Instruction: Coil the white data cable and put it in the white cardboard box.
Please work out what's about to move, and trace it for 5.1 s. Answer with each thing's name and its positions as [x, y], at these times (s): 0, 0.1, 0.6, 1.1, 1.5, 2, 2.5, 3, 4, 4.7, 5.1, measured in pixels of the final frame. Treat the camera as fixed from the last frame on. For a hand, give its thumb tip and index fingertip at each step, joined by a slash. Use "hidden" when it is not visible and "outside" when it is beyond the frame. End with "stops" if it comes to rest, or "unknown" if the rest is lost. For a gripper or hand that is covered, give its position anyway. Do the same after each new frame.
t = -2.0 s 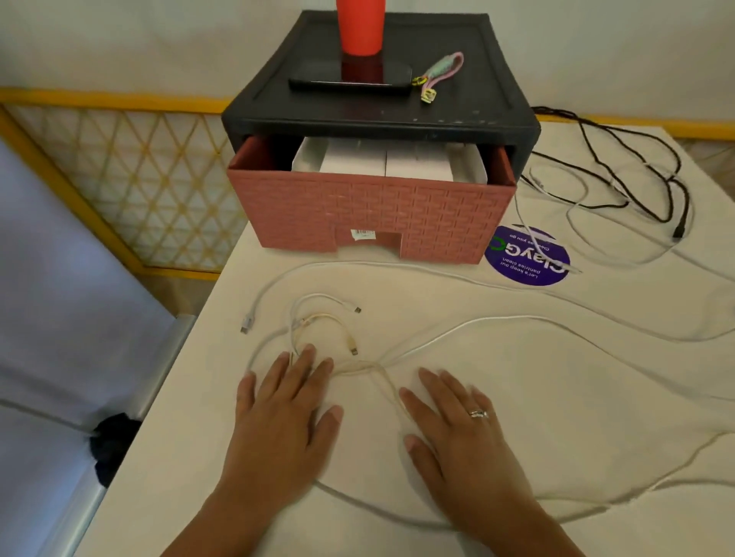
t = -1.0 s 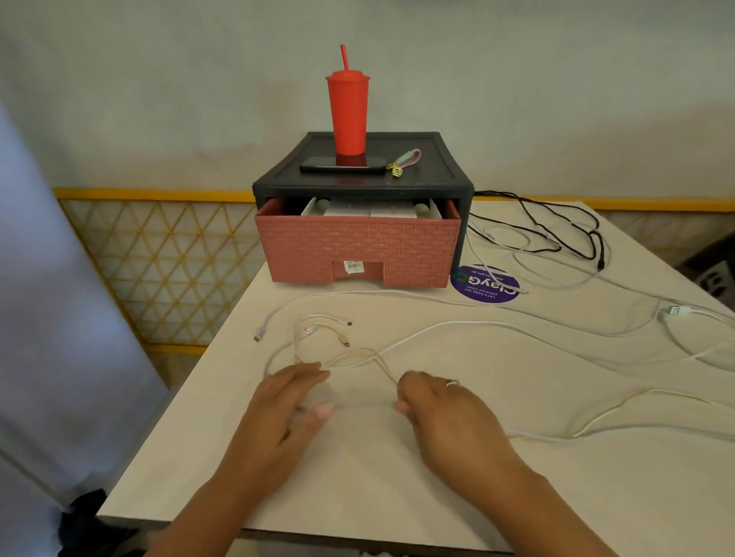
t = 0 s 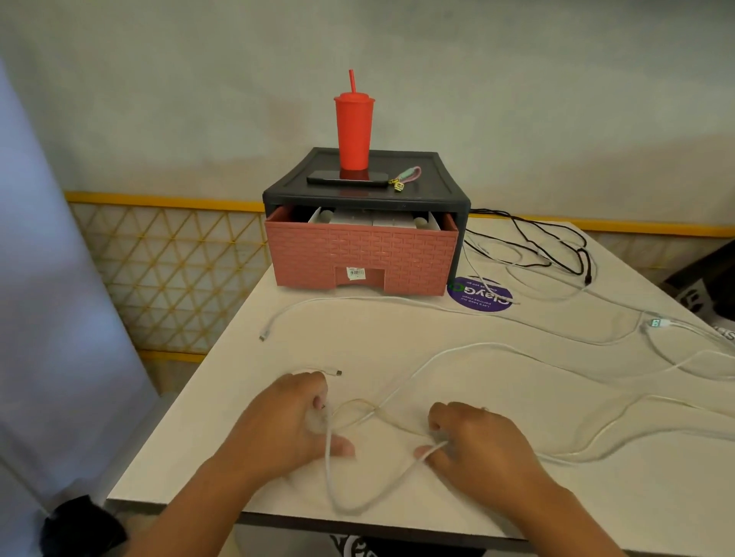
white data cable: [385, 492] [389, 485] [423, 323] [383, 274] [387, 346] [431, 298] [453, 251] [420, 335] [466, 294] [457, 268] [448, 286]
left hand: [357, 446]/[321, 410] [350, 428]/[324, 403] [306, 322]/[282, 334] [281, 244]/[293, 242] [314, 194]/[315, 171] [374, 269]/[402, 265] [401, 250]/[450, 264] [401, 266]/[418, 238] [454, 298]/[474, 310] [440, 265]/[442, 311] [477, 311]/[468, 315]
right hand: [412, 435]/[427, 416] [426, 414]/[433, 414] [487, 335]/[492, 337] [482, 340]/[490, 359] [420, 391]/[391, 359] [474, 305]/[464, 324] [494, 264]/[484, 284] [415, 357]/[399, 336] [451, 285]/[447, 266] [480, 241]/[450, 282] [496, 233]/[475, 294]

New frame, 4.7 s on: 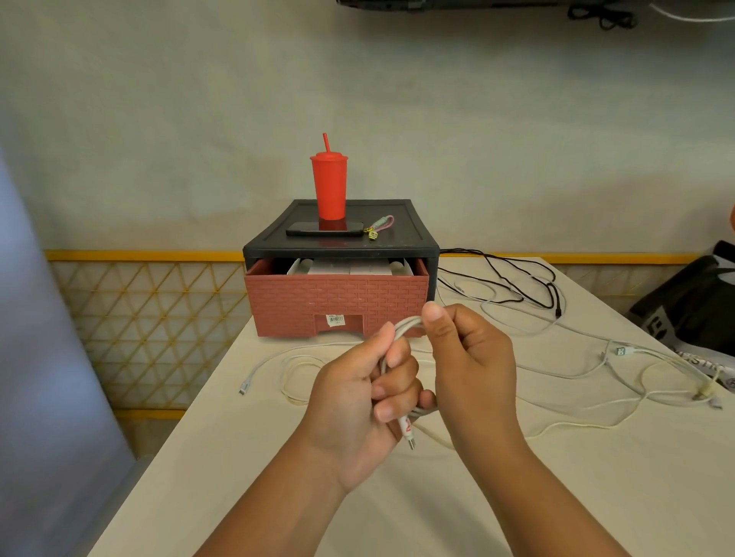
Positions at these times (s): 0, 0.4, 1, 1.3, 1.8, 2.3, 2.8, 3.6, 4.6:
white data cable: [408, 325] [404, 340] [408, 346] [418, 357] [408, 351] [416, 341] [369, 325] [316, 279] [402, 347]
left hand: [395, 320]/[398, 365] [433, 361]/[426, 364] [375, 368]/[403, 338] [418, 364]/[430, 356] [423, 395]/[429, 391] [368, 316]/[396, 336] [320, 309]/[357, 309] [263, 268]/[293, 245] [410, 356]/[422, 389]
right hand: [429, 298]/[409, 333] [444, 289]/[433, 344] [441, 290]/[426, 330] [443, 296]/[423, 345] [428, 286]/[428, 336] [423, 315]/[433, 351] [515, 292]/[496, 280] [461, 343]/[438, 337] [417, 347]/[411, 363]

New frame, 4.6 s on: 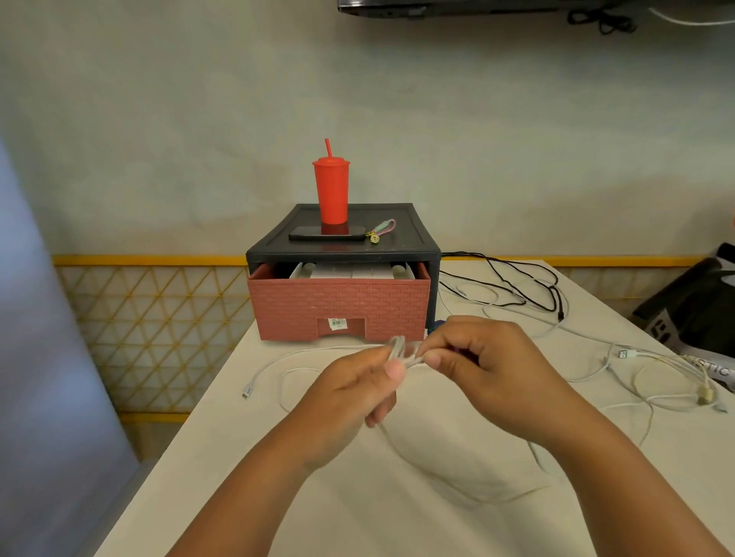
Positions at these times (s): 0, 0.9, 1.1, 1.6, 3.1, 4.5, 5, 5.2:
white data cable: [402, 350] [355, 315] [350, 315] [372, 345] [397, 370] [508, 430] stops
left hand: [410, 360]/[422, 392] [295, 291]/[327, 292] [297, 295]/[337, 283] [392, 357]/[401, 354] [364, 337]/[372, 372] [427, 438]/[424, 404] [417, 431]/[407, 396] [403, 382]/[397, 362]
right hand: [417, 350]/[412, 367] [434, 363]/[411, 340] [389, 393]/[365, 369] [384, 405]/[380, 404] [393, 384]/[380, 349] [540, 422]/[529, 425] [540, 381]/[539, 407] [515, 357]/[508, 356]

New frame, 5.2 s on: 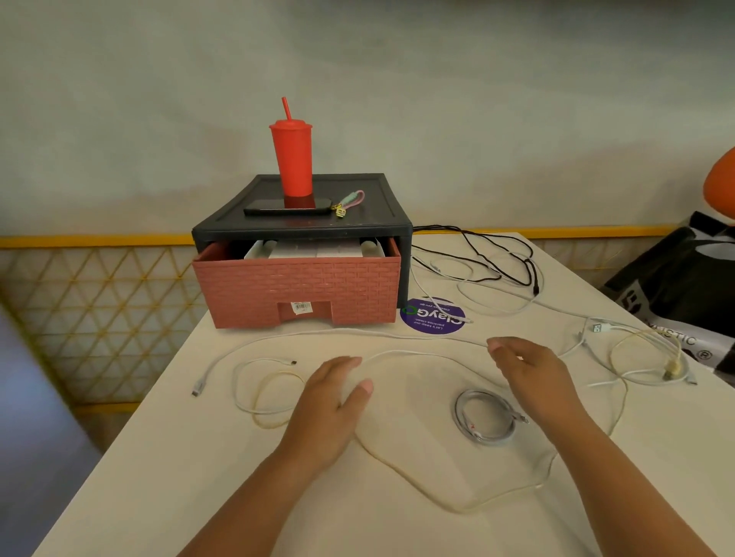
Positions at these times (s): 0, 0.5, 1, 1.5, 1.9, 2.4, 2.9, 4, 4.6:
white cardboard box: [342, 249] [342, 249] [342, 249] [342, 249] [342, 249] [326, 275] [313, 271] [352, 416] [318, 422]
red woven-pattern plastic drawer: [299, 288] [299, 288] [300, 286] [289, 313] [280, 330] [266, 336] stops
left hand: [370, 373]/[364, 350] [299, 277]/[309, 295] [291, 276]/[310, 287] [278, 304]/[302, 318] [270, 322]/[292, 339] [293, 334]/[306, 356] [295, 351]/[310, 355] [306, 410]/[278, 320] [281, 435]/[275, 350]
right hand: [492, 340]/[484, 339] [421, 262]/[418, 237] [418, 258]/[400, 221] [425, 254]/[400, 221] [403, 247]/[398, 225] [365, 284]/[387, 275] [389, 245]/[394, 247] [404, 277]/[408, 289] [471, 356]/[467, 368]

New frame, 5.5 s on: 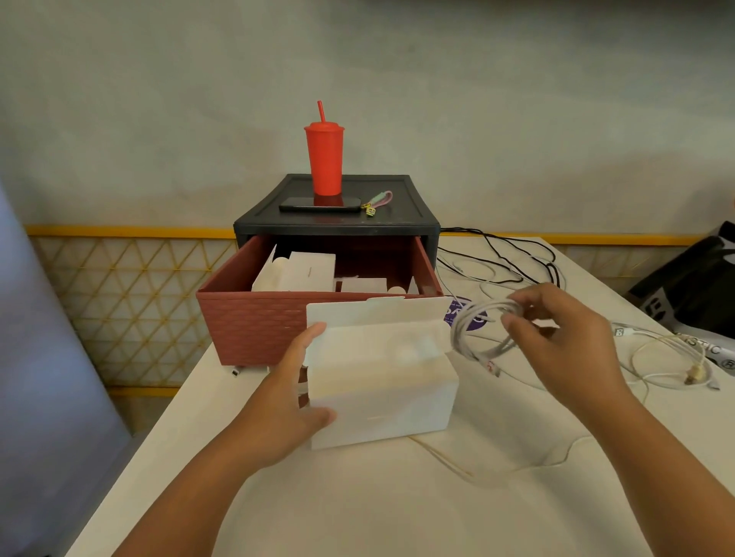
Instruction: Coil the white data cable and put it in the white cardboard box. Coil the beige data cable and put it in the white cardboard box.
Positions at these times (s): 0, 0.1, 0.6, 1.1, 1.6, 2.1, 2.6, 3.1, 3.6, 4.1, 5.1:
white data cable: [485, 330] [458, 332] [423, 383] [426, 373] [456, 373] [513, 369] [473, 347] [482, 342] [500, 331] [471, 291] [405, 297]
white cardboard box: [381, 381] [388, 382] [389, 384] [388, 384] [424, 386] [472, 382] [439, 354] [447, 342] [463, 331] [439, 293] [378, 309]
red woven-pattern plastic drawer: [301, 320] [301, 320] [301, 320] [301, 320] [301, 320] [322, 325] [328, 305] [333, 284] [333, 277] [320, 276] [320, 276]
left hand: [339, 409]/[329, 325] [345, 410]/[336, 324] [349, 409]/[339, 324] [345, 405]/[337, 322] [358, 385]/[351, 317] [334, 308]/[335, 287] [336, 280]/[342, 274] [339, 262]/[343, 258] [349, 293]/[341, 250] [356, 334]/[352, 321] [340, 351]/[345, 335]
right hand: [501, 312]/[504, 303] [478, 315]/[475, 305] [432, 362]/[422, 364] [454, 379]/[447, 352] [467, 404]/[461, 362] [504, 394]/[507, 357] [472, 375]/[470, 336] [482, 368]/[476, 330] [498, 353]/[496, 324] [466, 309]/[476, 284] [413, 317]/[431, 301]

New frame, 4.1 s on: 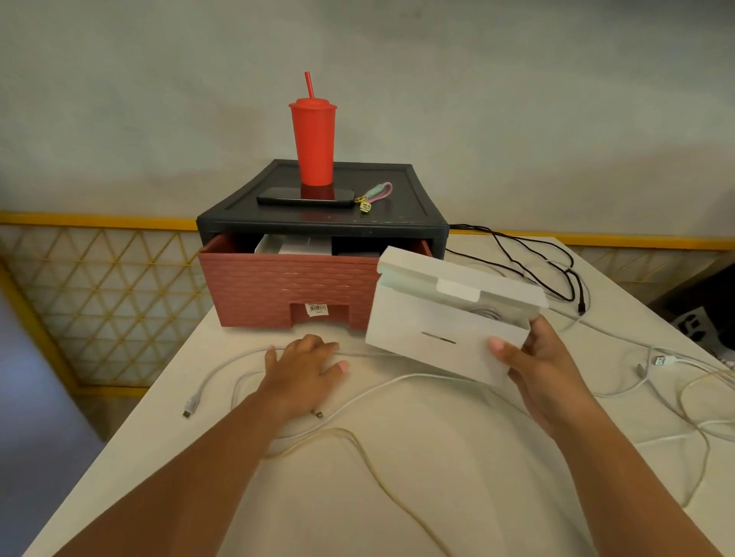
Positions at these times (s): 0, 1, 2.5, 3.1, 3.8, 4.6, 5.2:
white data cable: [488, 314] [403, 311] [398, 317] stops
beige data cable: [402, 505] [402, 505] [384, 438] [368, 484] [393, 442] [346, 510] [388, 394]
white cardboard box: [450, 319] [372, 326] stops
left hand: [344, 358]/[341, 339] [321, 387]/[331, 359] [251, 444]/[260, 474] [235, 402]/[241, 382] [215, 436]/[189, 438] [246, 383]/[260, 354] [343, 423]/[373, 453]
right hand: [484, 340]/[496, 305] [414, 338]/[436, 317] [479, 480]/[493, 522] [437, 529]/[426, 533] [457, 492]/[454, 531] outside [441, 397]/[437, 412]

